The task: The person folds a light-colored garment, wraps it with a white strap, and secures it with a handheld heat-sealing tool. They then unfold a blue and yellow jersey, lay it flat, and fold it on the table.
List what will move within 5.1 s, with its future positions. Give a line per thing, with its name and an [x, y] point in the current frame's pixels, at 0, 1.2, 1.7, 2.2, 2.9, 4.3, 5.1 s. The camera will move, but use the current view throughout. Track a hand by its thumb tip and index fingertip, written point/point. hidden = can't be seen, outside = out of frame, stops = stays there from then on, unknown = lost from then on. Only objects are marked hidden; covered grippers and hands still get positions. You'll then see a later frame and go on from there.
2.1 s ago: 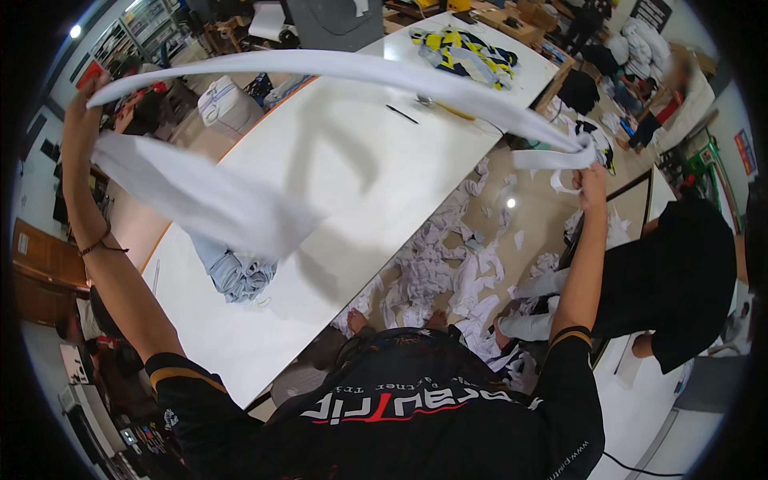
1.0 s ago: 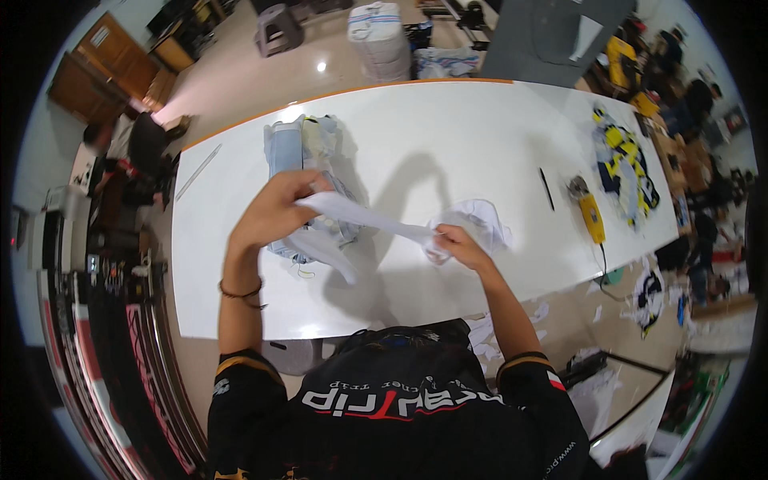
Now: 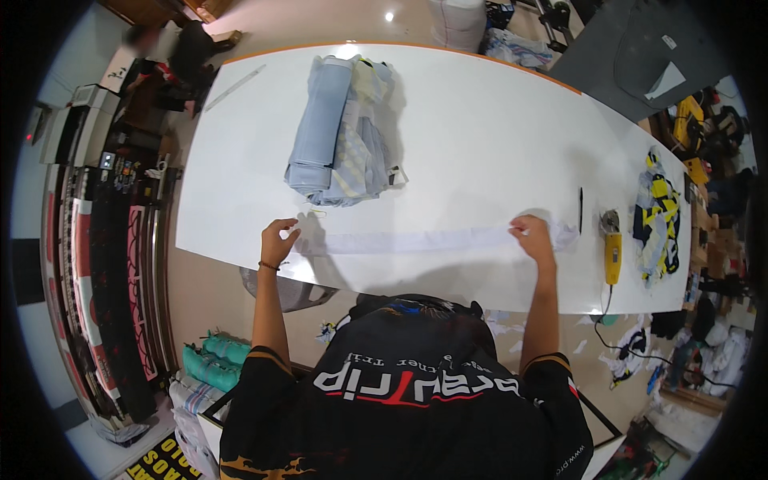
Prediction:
long white fabric strap: [414, 241] [408, 239] [397, 241] [378, 267] [392, 266] [390, 209] [382, 227]
large bundle of pale blue and yellow garment panels: [358, 138] [358, 138] [358, 138] [358, 138] [358, 138] [351, 108] [353, 106]
small tied stack of blue fabric strips: [320, 122] [320, 122] [320, 122] [320, 122] [320, 122] [322, 98] [324, 87]
narrow clear plastic packet of labels: [396, 176] [396, 176] [396, 176] [396, 176] [396, 176] hidden [423, 157]
left hand: [297, 232]/[295, 221] [304, 249]/[303, 245] [306, 240]/[309, 237] [269, 258]/[262, 259] [263, 250]/[257, 256] [306, 132]/[322, 128] [263, 225]/[254, 227]
right hand: [512, 231]/[514, 223] [513, 241]/[513, 238] [397, 259]/[394, 230] [430, 281]/[436, 274] [534, 274]/[537, 274] [349, 142]/[373, 118] [425, 174]/[430, 174]

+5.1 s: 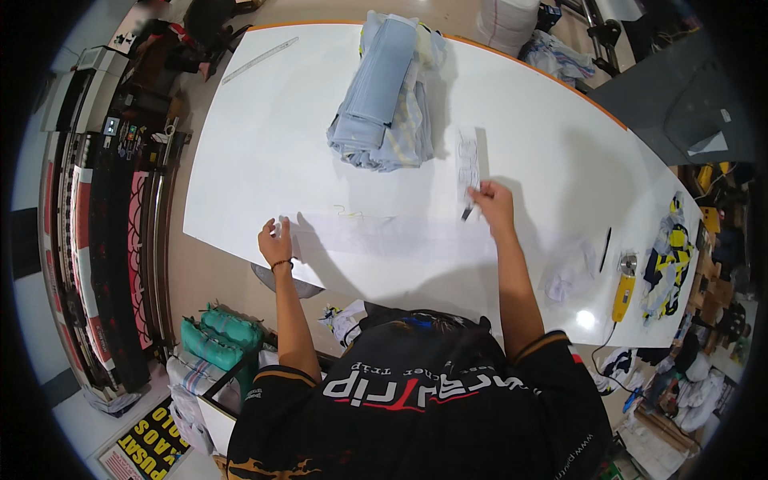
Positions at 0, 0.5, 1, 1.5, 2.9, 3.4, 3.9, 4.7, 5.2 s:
large bundle of pale blue and yellow garment panels: [398, 108] [398, 108] [398, 108] [398, 108] [398, 108] [401, 102] [412, 103] [535, 237] [454, 237]
small tied stack of blue fabric strips: [377, 84] [377, 84] [377, 84] [377, 84] [377, 84] [374, 85] [445, 87] [594, 266] [523, 258]
narrow clear plastic packet of labels: [468, 172] [454, 238] [456, 235] [458, 228] [462, 237] [456, 239] [456, 239] [456, 239] hidden
left hand: [284, 219]/[273, 219] [291, 214]/[279, 208] [433, 239]/[432, 228] [449, 217]/[443, 204] [336, 62]/[333, 77] [349, 70]/[366, 82] [410, 74]/[381, 59] [552, 288]/[506, 211] [445, 261]/[410, 219]
right hand: [469, 191]/[473, 191] [458, 255]/[473, 243] [447, 251]/[458, 232] [444, 259]/[455, 239] [473, 217]/[476, 211] [412, 76]/[427, 82] [477, 83]/[465, 84] [585, 255]/[561, 233] [491, 247]/[477, 231]

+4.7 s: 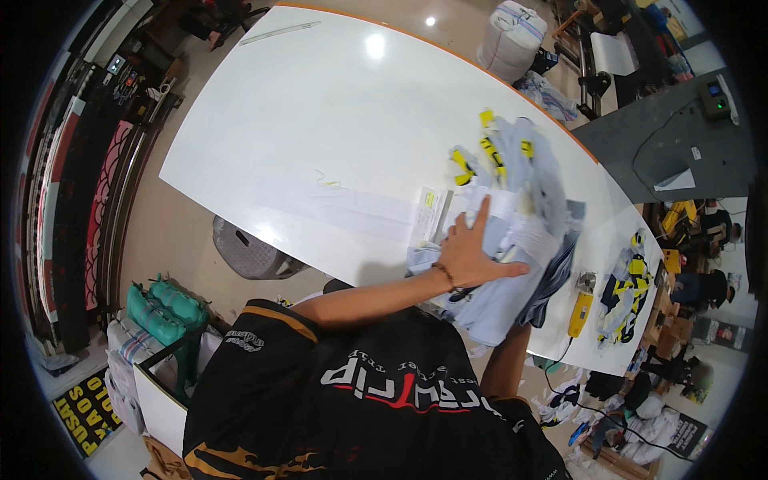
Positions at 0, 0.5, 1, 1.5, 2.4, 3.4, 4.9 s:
long white fabric strap: [378, 214] [378, 214] [378, 214] [351, 222] [343, 226] [343, 226] [477, 215]
large bundle of pale blue and yellow garment panels: [504, 228] [425, 224] stops
small tied stack of blue fabric strips: [557, 264] [488, 255] [488, 255] [483, 248] [508, 253] [429, 246] [441, 262]
left hand: [518, 273]/[480, 199] [414, 244]/[385, 202] [405, 222]/[393, 191] [343, 203]/[328, 189] [397, 214]/[392, 197] [424, 294]/[424, 279] [466, 227]/[471, 186]
right hand: [549, 253]/[526, 235] [459, 239]/[446, 227] [446, 247]/[458, 225] [480, 259]/[506, 248] [544, 255]/[549, 243] [449, 167]/[453, 162] [454, 195]/[452, 193]

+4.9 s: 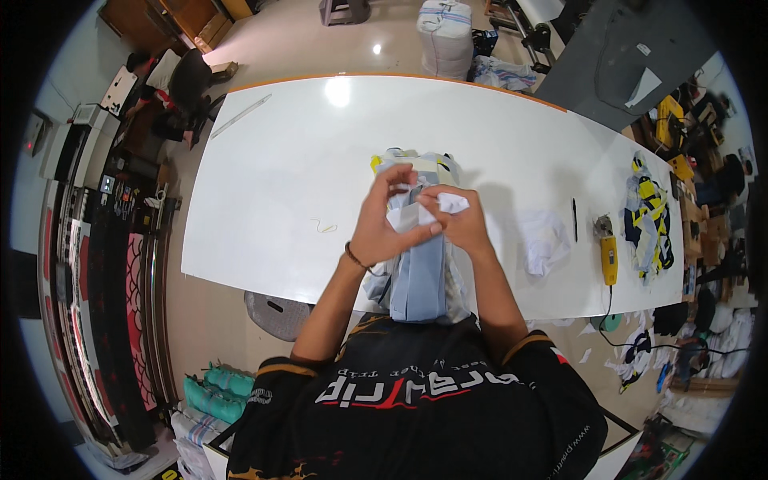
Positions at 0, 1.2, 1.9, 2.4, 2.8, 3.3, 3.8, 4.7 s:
long white fabric strap: [438, 206] [492, 250] [324, 132] [425, 221] [414, 211] [404, 236] [423, 235] [417, 239]
left hand: [436, 221]/[425, 184] [461, 237]/[455, 222] [456, 225]/[450, 229] [459, 223]/[457, 226] [440, 216]/[440, 222] [422, 244]/[442, 242] [419, 239]/[431, 236] [371, 223]/[379, 229]
right hand: [421, 199]/[421, 198] [529, 243]/[503, 234] [189, 56]/[146, 37] [465, 213]/[461, 215] [442, 246]/[444, 216] [435, 239]/[436, 231] [463, 221]/[453, 232] [464, 236]/[456, 240]

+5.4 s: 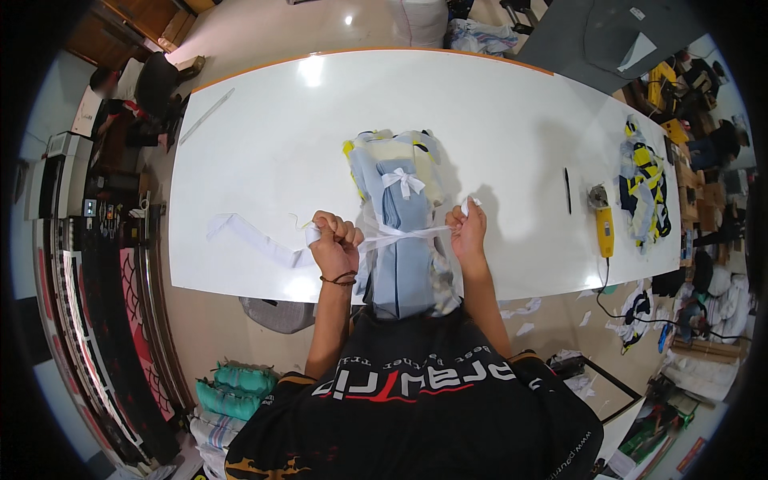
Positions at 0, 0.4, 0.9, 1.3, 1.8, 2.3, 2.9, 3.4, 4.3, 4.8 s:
long white fabric strap: [396, 236] [375, 233] [370, 212] [355, 204] [372, 209] [381, 209] [405, 133] [422, 172] [415, 200] [400, 187]
left hand: [322, 213]/[330, 225] [258, 197]/[275, 207] [379, 233]/[355, 248] [398, 207]/[384, 221] [403, 219]/[401, 229] [404, 218]/[406, 227] [412, 169]/[406, 168] [427, 221]/[420, 218] [429, 225]/[425, 220] [414, 209]/[406, 217]
right hand: [471, 197]/[467, 210] [449, 197]/[443, 213] [448, 197]/[442, 211] [448, 197]/[444, 210] [447, 196]/[443, 210] [452, 192]/[447, 207] [448, 190]/[437, 205] [442, 192]/[435, 202] [414, 197]/[408, 199] [423, 217]/[426, 212]

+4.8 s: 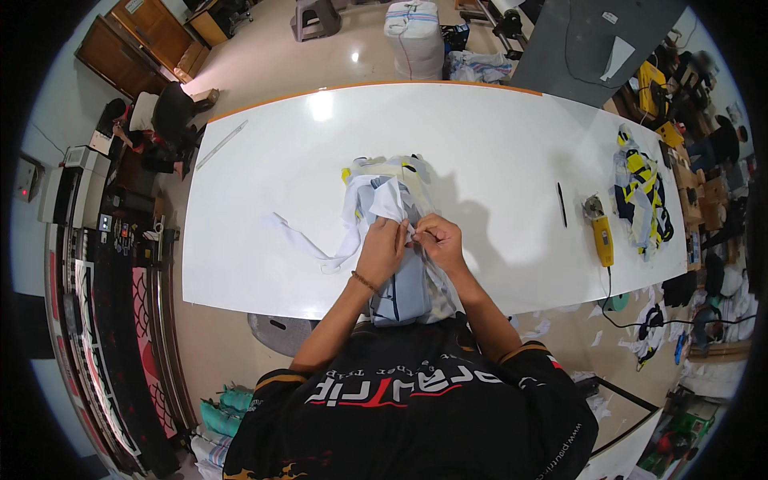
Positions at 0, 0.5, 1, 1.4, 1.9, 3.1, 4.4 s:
long white fabric strap: [394, 206] [403, 211] [407, 213] [405, 220] [410, 215] [403, 240] [417, 194]
large bundle of pale blue and yellow garment panels: [394, 240] [394, 240] [394, 240] [394, 240] [394, 240] [402, 232] [409, 231]
small tied stack of blue fabric strips: [401, 259] [401, 259] [401, 259] [401, 259] [401, 259] [385, 240] [377, 258]
yellow handheld electric cutter: [601, 234] [601, 234] [601, 234] [601, 234] [601, 234] [595, 229] [458, 262]
left hand: [406, 225]/[399, 233] [405, 222]/[398, 221] [404, 249]/[396, 211] [402, 248]/[397, 238] [410, 244]/[408, 243] [390, 276]/[365, 225] [419, 128]/[420, 114]
right hand: [416, 234]/[418, 229] [415, 242]/[410, 230] [410, 238]/[406, 228] [411, 239]/[408, 236] [411, 237]/[413, 242] [592, 244]/[600, 242] [460, 287]/[445, 252]

